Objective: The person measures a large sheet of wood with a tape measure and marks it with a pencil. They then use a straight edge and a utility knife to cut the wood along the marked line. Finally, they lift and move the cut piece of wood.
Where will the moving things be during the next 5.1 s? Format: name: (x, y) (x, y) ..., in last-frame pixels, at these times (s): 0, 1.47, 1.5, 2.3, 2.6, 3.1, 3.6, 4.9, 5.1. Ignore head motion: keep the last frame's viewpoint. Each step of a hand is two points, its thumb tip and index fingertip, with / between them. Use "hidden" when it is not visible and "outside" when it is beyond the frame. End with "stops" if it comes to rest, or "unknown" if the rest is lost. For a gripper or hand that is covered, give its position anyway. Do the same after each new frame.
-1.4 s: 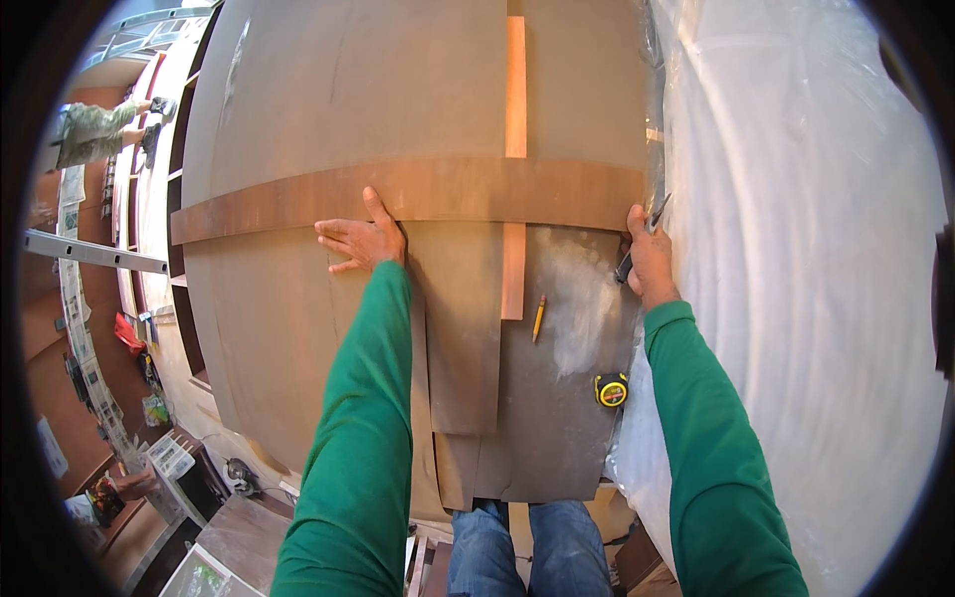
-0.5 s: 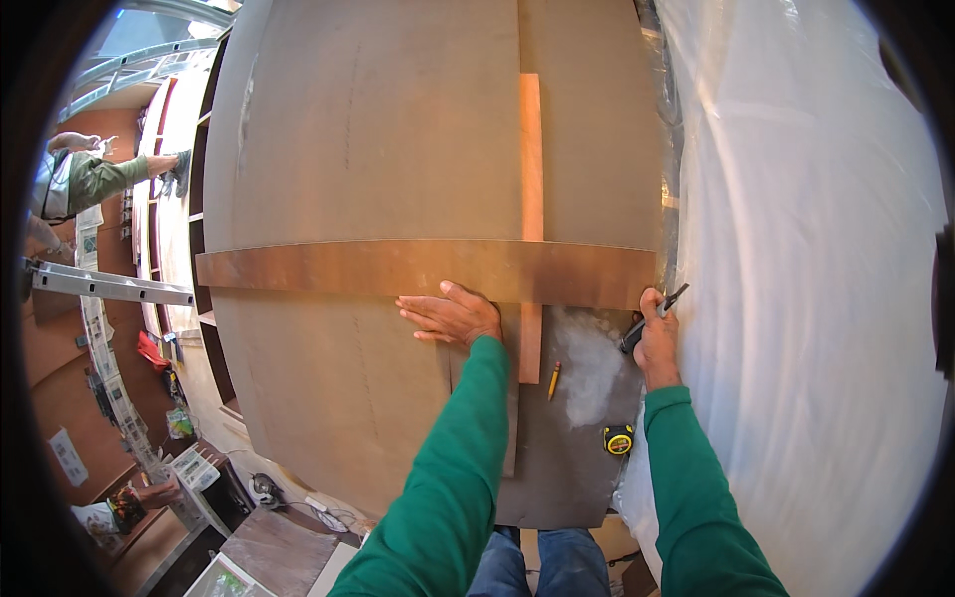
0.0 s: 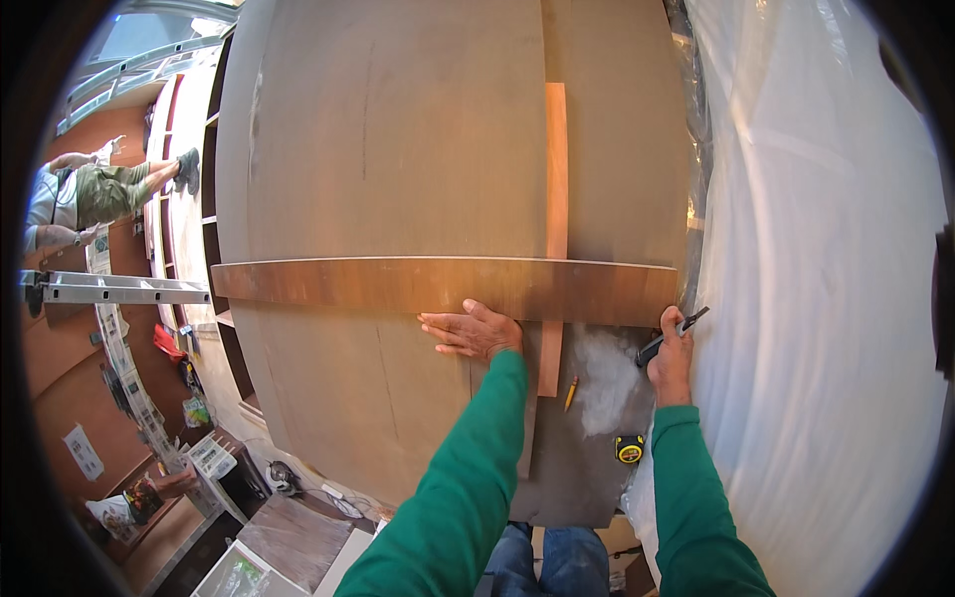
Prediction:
utility knife: (670, 337) (674, 341) (674, 339) (678, 338) (675, 336) (678, 339) (675, 255) (656, 189) (656, 189)
right hand: (669, 308)/(666, 312) (682, 308)/(677, 316) (682, 309)/(677, 316) (676, 306)/(671, 313) (680, 306)/(672, 311) (687, 307)/(677, 315) (654, 249)/(669, 249) (549, 321)/(556, 249) (549, 321)/(556, 253)

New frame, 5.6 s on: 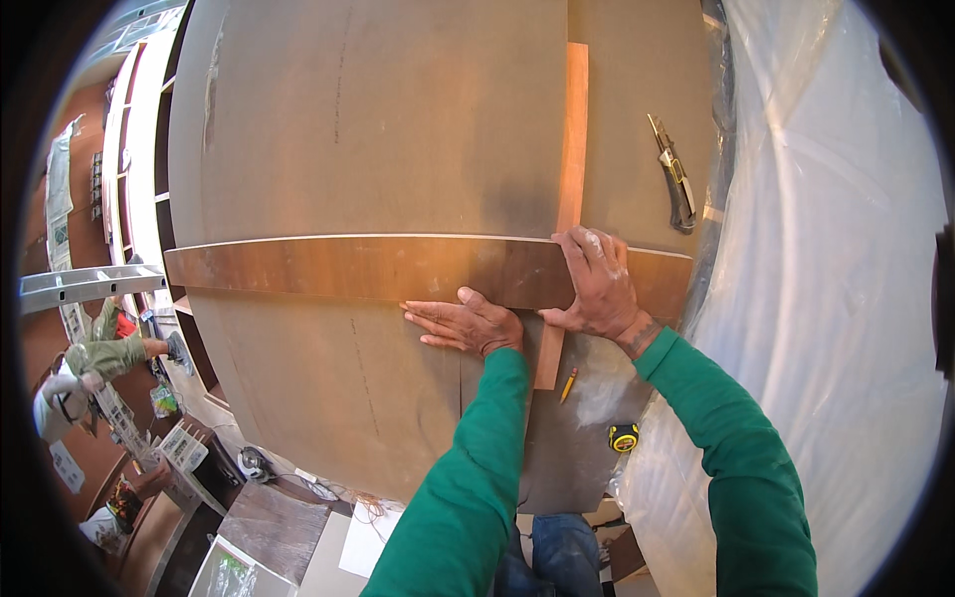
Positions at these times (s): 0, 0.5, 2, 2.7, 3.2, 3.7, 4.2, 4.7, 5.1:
long brown wooden straight edge: (433, 269) (432, 270) (437, 259) (438, 264) (434, 280) (390, 272) (404, 272) (403, 273) (397, 270)
left hand: (461, 287)/(407, 307) (462, 291)/(408, 309) (369, 218)/(325, 290) (367, 224)/(328, 292) (371, 237)/(333, 301) (450, 249)/(399, 234) (458, 248)/(442, 229) stops
right hand: (550, 309)/(561, 237) (551, 312)/(560, 237) (540, 303)/(561, 235) (518, 101)/(557, 67) (518, 111)/(552, 73) unknown

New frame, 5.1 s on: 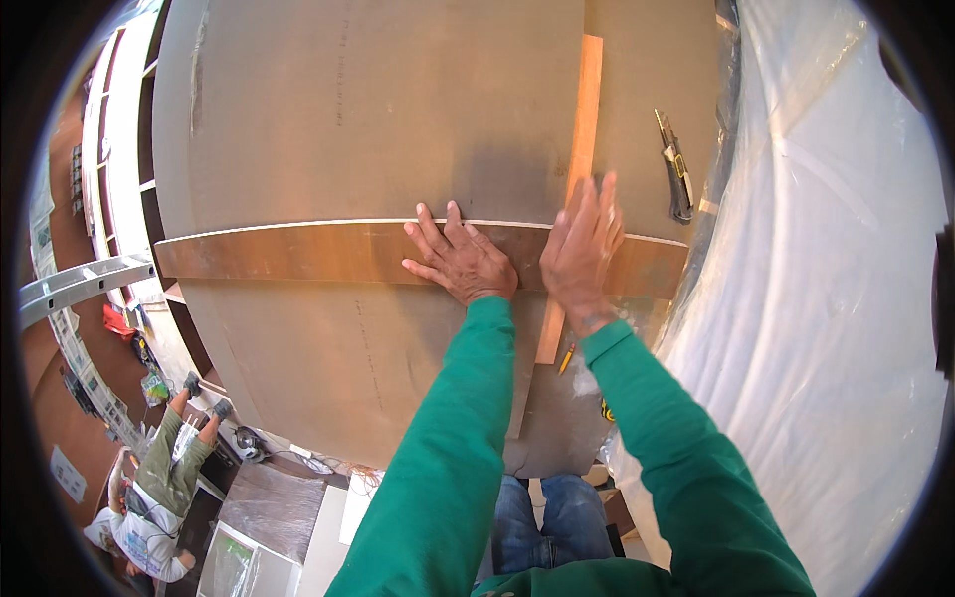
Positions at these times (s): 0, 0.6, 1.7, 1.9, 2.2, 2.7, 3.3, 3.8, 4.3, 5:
long brown wooden straight edge: (406, 251) (409, 251) (437, 247) (425, 242) (403, 251) (398, 251) (393, 250) (394, 250) stops
utility knife: hidden hidden (674, 153) (692, 155) (615, 193) (529, 210) (510, 219) (501, 224) (508, 225) (587, 232)
left hand: (469, 228)/(450, 206) (470, 226)/(442, 204) (455, 234)/(410, 239) stops
right hand: (561, 205)/(595, 168) (557, 218)/(581, 182) (678, 177)/(694, 162) (681, 178)/(695, 161) (621, 213)/(620, 194) (534, 222)/(561, 235) (522, 235)/(545, 225) (521, 238)/(539, 224) (545, 240)/(549, 230) (604, 249)/(616, 241)

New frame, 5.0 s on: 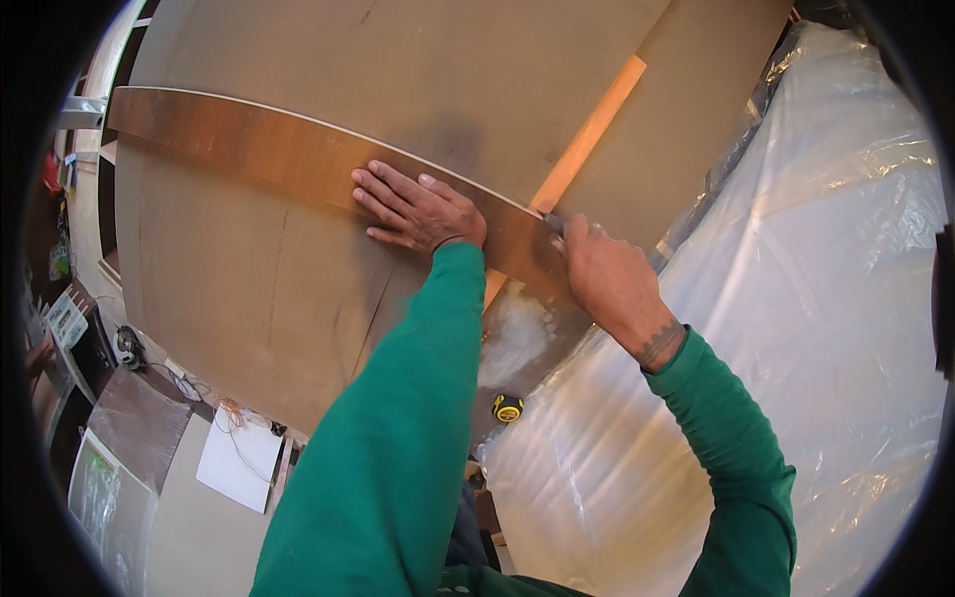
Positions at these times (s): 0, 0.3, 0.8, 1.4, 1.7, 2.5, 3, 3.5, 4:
utility knife: (554, 222) (482, 187) (462, 185) (461, 177) (531, 214) (464, 184) (457, 183) (451, 179) (507, 205)
right hand: (564, 245)/(577, 241) (499, 211)/(516, 208) (490, 211)/(502, 201) (481, 207)/(492, 203) (558, 246)/(560, 236) (489, 206)/(499, 205) (482, 206)/(495, 203) (466, 205)/(482, 203) (527, 235)/(530, 224)

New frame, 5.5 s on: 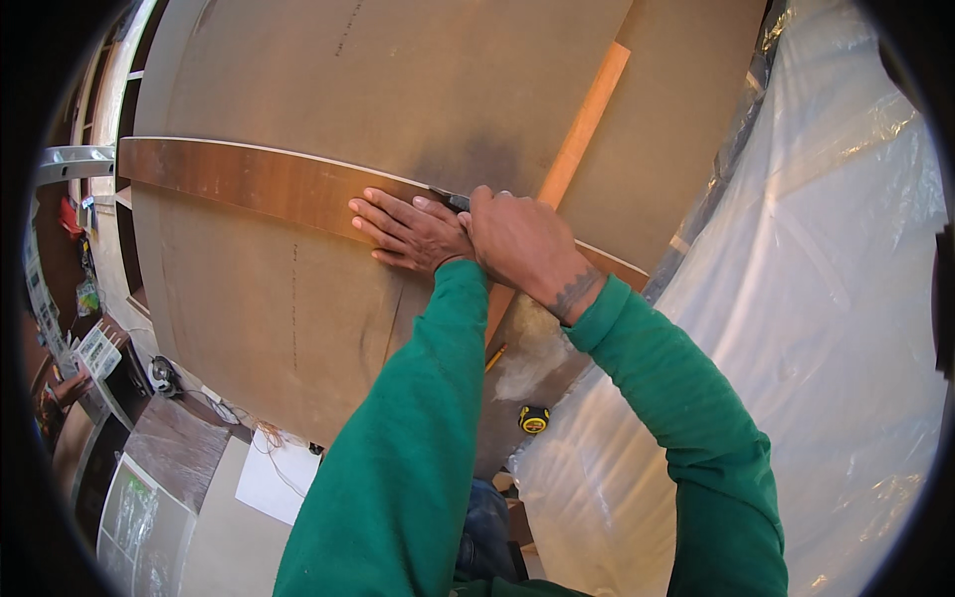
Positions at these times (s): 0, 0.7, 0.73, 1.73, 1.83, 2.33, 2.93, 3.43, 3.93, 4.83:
long brown wooden straight edge: (355, 201) (368, 206) (370, 206) (384, 154) (379, 145) (359, 177) (362, 235) (257, 406) (248, 417) (545, 423)
utility knife: (457, 201) (548, 228) (569, 238) (647, 217) (647, 217) (647, 217) (647, 217) (647, 217) (647, 217) hidden
narrow gray-brown sheet piece: hidden hidden hidden (432, 407) (432, 407) (410, 383) (436, 424) (395, 469) (374, 482) (386, 490)
left hand: (414, 200)/(364, 190) (414, 199)/(363, 189) (414, 199)/(364, 189) (447, 244)/(394, 211) (444, 347)/(392, 318) (408, 401)/(408, 394) (450, 466)/(456, 461) (368, 496)/(369, 485) (366, 496)/(366, 488) (352, 503)/(353, 489)
right hand: (467, 218)/(496, 214) (566, 254)/(568, 256) (586, 257)/(589, 256) (553, 260)/(590, 212) (560, 266)/(599, 219) (551, 345)/(606, 333) (554, 402)/(593, 358) (408, 466)/(454, 445) (390, 457)/(413, 451) (551, 485)/(539, 474)

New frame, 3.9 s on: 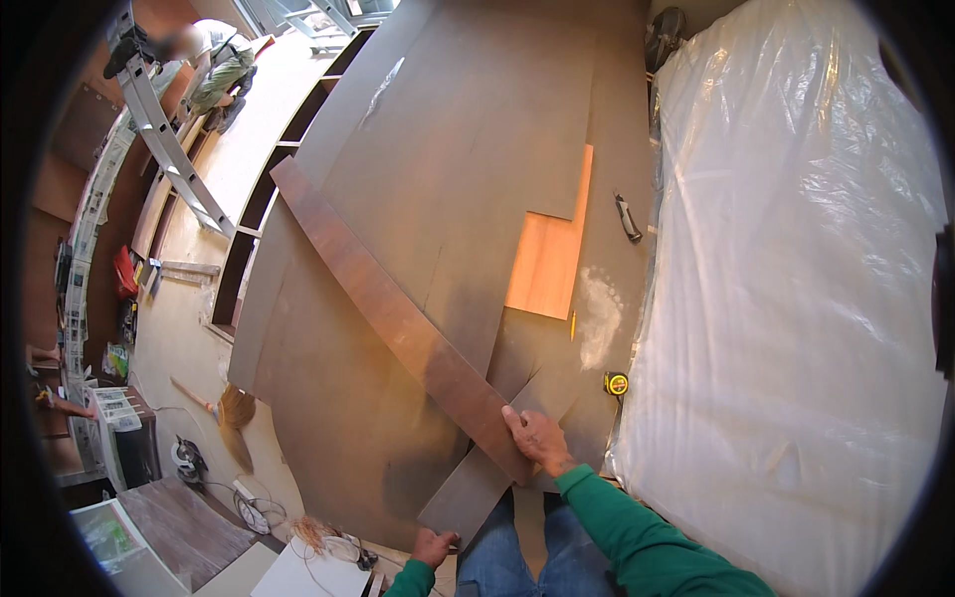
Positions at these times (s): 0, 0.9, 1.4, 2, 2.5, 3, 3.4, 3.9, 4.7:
long brown wooden straight edge: (400, 325) (621, 297) (636, 288) (615, 276) (606, 291) (598, 305) stops
narrow gray-brown sheet piece: (480, 478) (494, 486) (497, 500) (482, 506) (438, 479) (438, 473) (442, 468) (449, 465) (461, 457)
large gray-brown wood sheet: (433, 216) (433, 216) (433, 216) (433, 216) (433, 216) (433, 216) (433, 216) (419, 344) (415, 336)
left hand: (456, 536)/(455, 533) (437, 550)/(437, 538) (443, 568)/(444, 560) outside/(441, 586) (431, 556)/(427, 546) (441, 522)/(431, 522) (444, 544)/(457, 540) (431, 556)/(466, 549) outside
right hand: (508, 411)/(521, 431) (652, 419)/(637, 436) (649, 409)/(632, 422) (613, 397)/(606, 407) (586, 427)/(595, 422) (501, 450)/(510, 447) (470, 425)/(489, 425) (483, 419)/(486, 427) (494, 411)/(502, 417)

